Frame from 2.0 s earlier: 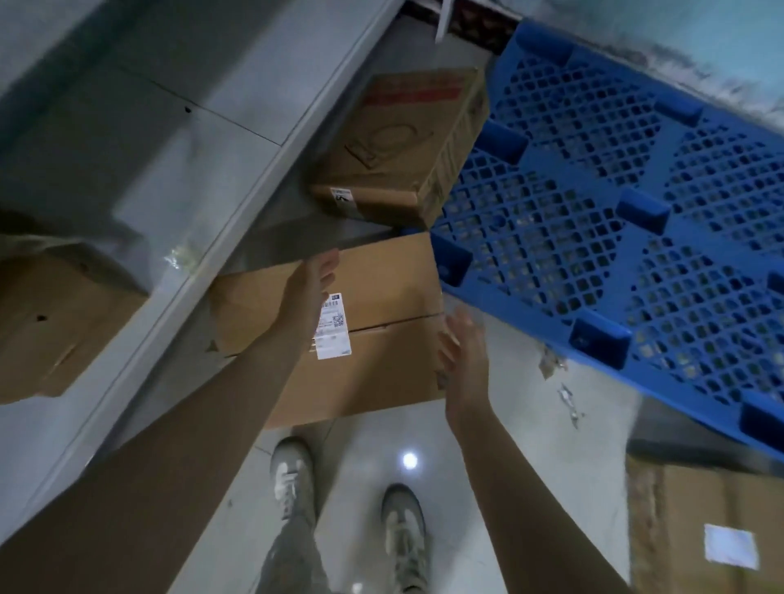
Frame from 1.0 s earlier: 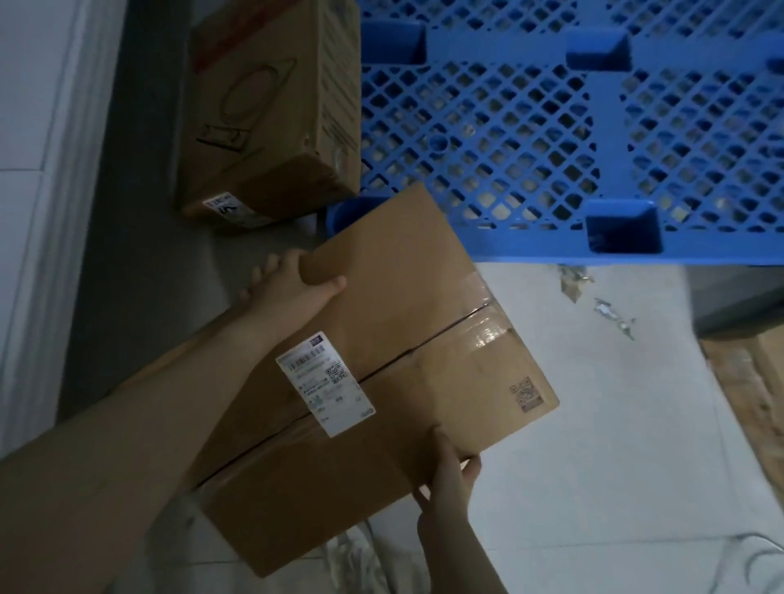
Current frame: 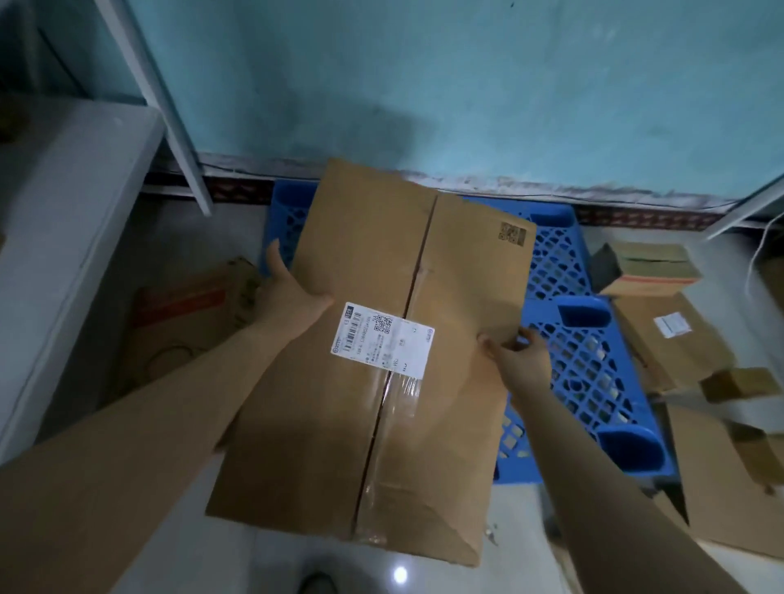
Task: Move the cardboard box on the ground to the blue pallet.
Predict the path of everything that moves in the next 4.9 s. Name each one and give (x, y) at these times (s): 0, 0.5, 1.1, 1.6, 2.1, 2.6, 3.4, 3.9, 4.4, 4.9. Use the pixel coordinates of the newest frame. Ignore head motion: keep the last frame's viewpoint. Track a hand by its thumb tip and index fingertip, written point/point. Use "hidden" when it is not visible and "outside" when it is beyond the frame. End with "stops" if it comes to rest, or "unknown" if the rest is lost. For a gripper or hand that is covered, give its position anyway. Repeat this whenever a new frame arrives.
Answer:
large taped cardboard box with white label and QR code: (386, 361) (404, 361) (400, 349) stops
induction cooker box with red print: (184, 337) (184, 337) (184, 337) (184, 337) (195, 361) (205, 343) (369, 307) (405, 331) (401, 336) (392, 341)
left hand: (330, 295)/(275, 239) (356, 326)/(331, 294) (330, 316)/(320, 302) (182, 338)/(191, 334) (198, 375)/(205, 363) (206, 348)/(191, 335) (303, 284)/(259, 293) (353, 330)/(317, 321) (349, 347)/(308, 324) (403, 211)/(407, 211)
right hand: (481, 334)/(514, 329) (456, 321)/(479, 317) (420, 312)/(443, 301) (227, 327)/(277, 324) (210, 364)/(267, 360) (218, 325)/(257, 311) (450, 296)/(441, 312) (492, 334)/(492, 338) (471, 349)/(498, 339) (564, 274)/(569, 261)

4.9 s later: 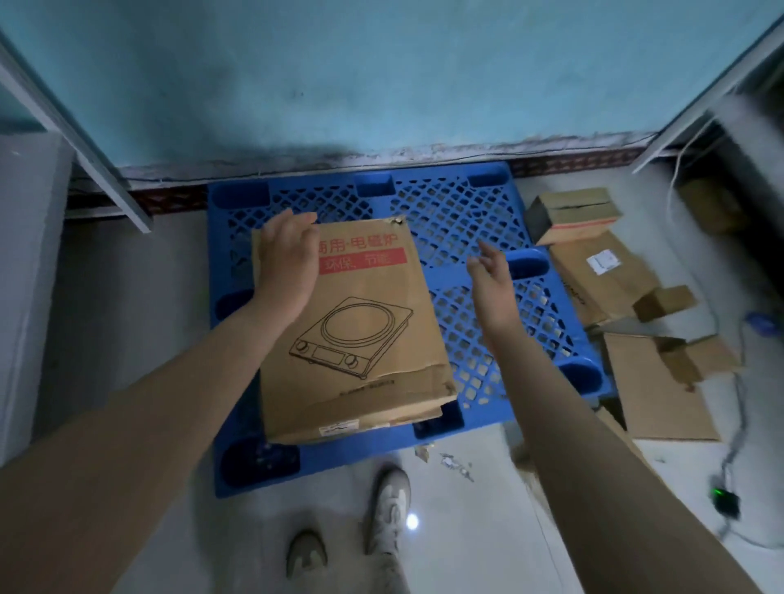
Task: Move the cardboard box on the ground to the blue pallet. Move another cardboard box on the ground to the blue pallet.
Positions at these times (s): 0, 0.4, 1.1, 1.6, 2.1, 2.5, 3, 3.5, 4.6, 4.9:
taped cardboard box with white and yellow label: hidden (591, 507) (591, 507) (591, 507) (591, 507) (591, 507) (600, 509) (615, 539) (617, 338) (542, 322)
left hand: (312, 226)/(321, 221) (672, 131)/(665, 120) outside outside (775, 485)/(765, 473) (683, 530)/(689, 526) (628, 549)/(586, 556) (622, 559)/(588, 555) (584, 338)/(543, 313) (509, 317)/(477, 301)
right hand: (473, 258)/(480, 242) outside outside outside outside (759, 506)/(750, 501) (677, 505)/(674, 501) (686, 540)/(686, 531) (701, 335)/(693, 334) (604, 312)/(600, 314)

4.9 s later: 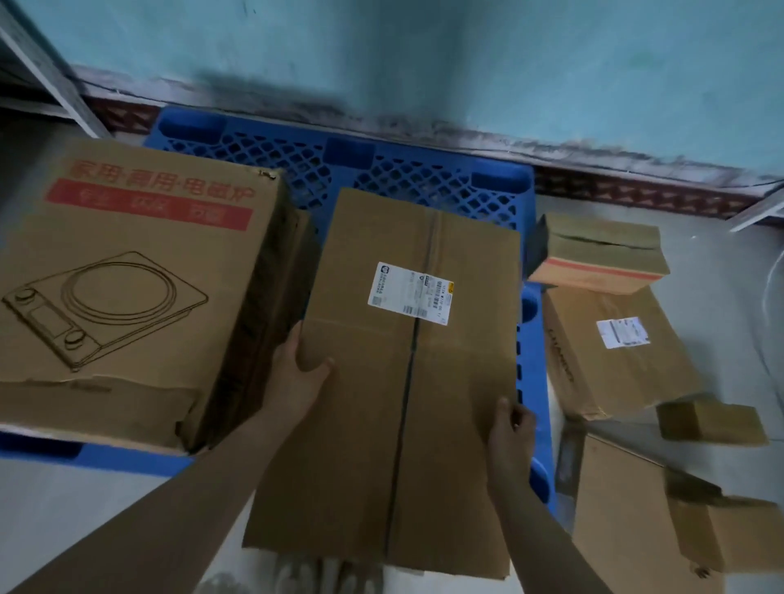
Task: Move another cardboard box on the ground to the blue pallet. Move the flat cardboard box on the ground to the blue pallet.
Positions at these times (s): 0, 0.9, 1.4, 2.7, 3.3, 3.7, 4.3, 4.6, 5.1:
taped cardboard box with white and yellow label: (407, 380) (373, 353) stops
flat Huawei cardboard box: (637, 521) (637, 521) (637, 521) (637, 521) (615, 541) (639, 555) (658, 544) (628, 526) (558, 467)
small brown cardboard box: (729, 534) (729, 534) (729, 534) (729, 534) (729, 534) (751, 537) outside (759, 458) (669, 479)
left hand: (332, 354)/(299, 316) (332, 342)/(298, 318) (425, 260)/(413, 235) (645, 496)/(627, 486) (601, 524)/(570, 501) (627, 534)/(587, 494) (655, 524)/(608, 462) (613, 509)/(568, 449) (521, 454)/(482, 397)
right hand: (507, 398)/(512, 399) (434, 374)/(450, 371) (515, 295)/(527, 278) outside/(779, 571) (708, 566)/(713, 580) (728, 587)/outside outside (743, 576)/(774, 592) (667, 514)/(703, 525)

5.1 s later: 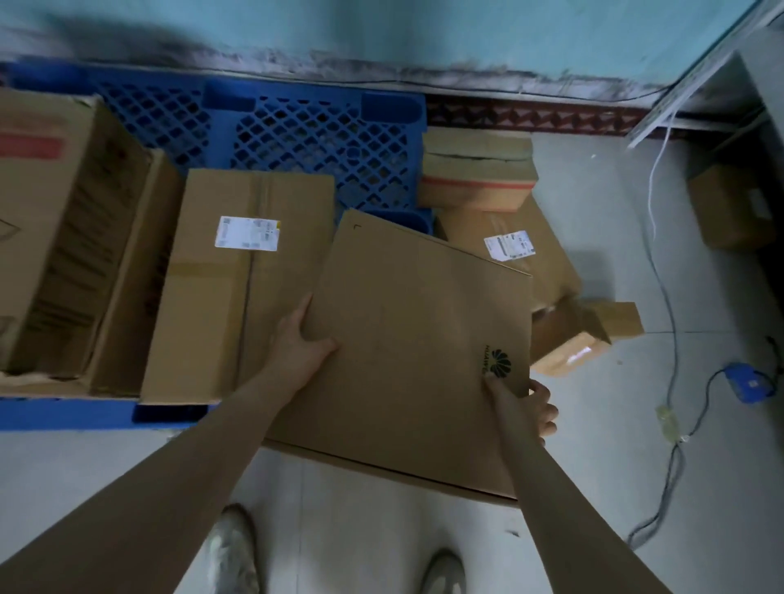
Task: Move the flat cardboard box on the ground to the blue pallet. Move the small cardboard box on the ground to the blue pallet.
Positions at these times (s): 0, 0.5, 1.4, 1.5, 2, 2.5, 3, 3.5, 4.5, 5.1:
flat Huawei cardboard box: (410, 355) (272, 289) (255, 310) (253, 312) (261, 319) stops
small brown cardboard box: (567, 337) (567, 337) (567, 337) (567, 337) (567, 337) (567, 337) (571, 374) (549, 363) (221, 188) (210, 145)
left hand: (339, 334)/(307, 289) (144, 284)/(109, 241) (127, 299)/(100, 273) (128, 300)/(101, 274) (166, 191)/(178, 174) (470, 276)/(475, 266) (550, 362)/(554, 357) (537, 353)/(522, 354) (143, 147)/(167, 166) (102, 112)/(114, 126)
right hand: (490, 374)/(529, 382) (321, 296)/(372, 290) (279, 329)/(315, 301) (278, 325)/(315, 301) (345, 245)/(362, 231) (619, 339)/(618, 331) (612, 366)/(615, 366) (578, 341)/(557, 349) (215, 139)/(221, 131) (215, 111)/(237, 126)

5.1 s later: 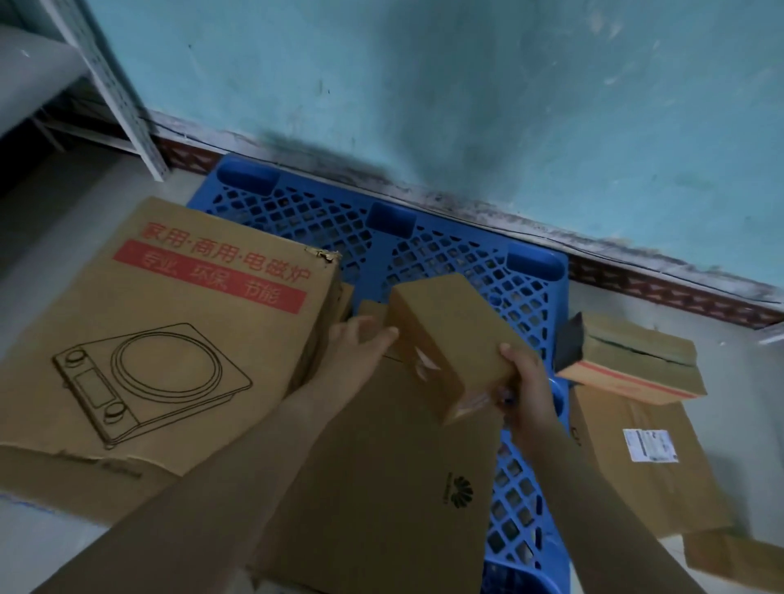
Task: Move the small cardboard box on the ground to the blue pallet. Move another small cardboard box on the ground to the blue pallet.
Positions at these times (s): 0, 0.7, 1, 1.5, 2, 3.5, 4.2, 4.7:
small brown cardboard box: (451, 345) (401, 306) (388, 328) (389, 328) (381, 324) stops
small narrow taped cardboard box: (737, 557) (737, 557) (737, 557) (737, 557) (737, 557) (737, 557) (737, 557) (754, 561)
left hand: (393, 323)/(378, 318) (362, 296)/(352, 283) (351, 319)/(337, 300) (369, 321)/(365, 305) (364, 318)/(368, 311) outside (752, 548)/(751, 546) (759, 547)/(757, 535)
right hand: (498, 348)/(500, 354) (421, 293)/(452, 289) (408, 315)/(436, 311) (416, 311)/(430, 304) (428, 315)/(439, 312) outside outside outside/(770, 548)

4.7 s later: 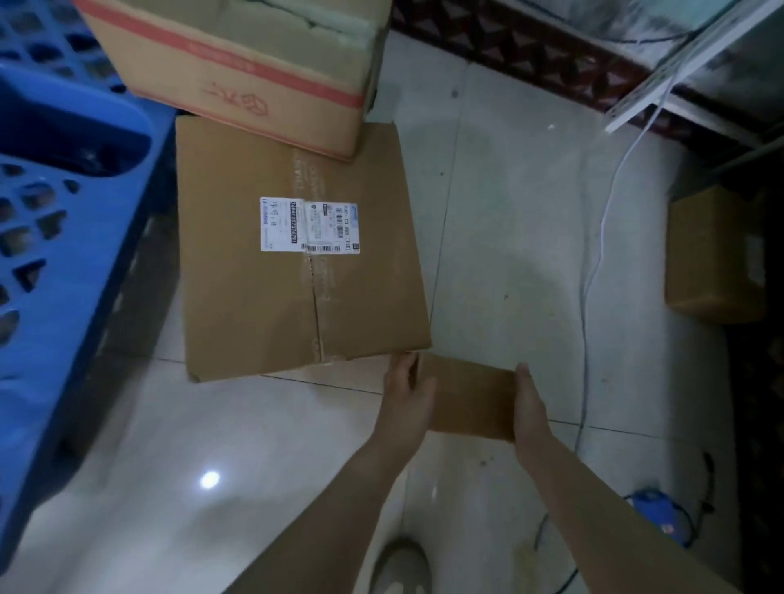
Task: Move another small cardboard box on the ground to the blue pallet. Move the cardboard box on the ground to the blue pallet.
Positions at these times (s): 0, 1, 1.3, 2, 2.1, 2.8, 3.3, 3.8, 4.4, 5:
small narrow taped cardboard box: (467, 397) outside outside outside outside outside outside stops
Chando cardboard box with white label: (304, 249) (304, 249) (304, 249) (304, 249) (304, 249) (304, 249) (304, 249) (304, 249) (288, 241) outside

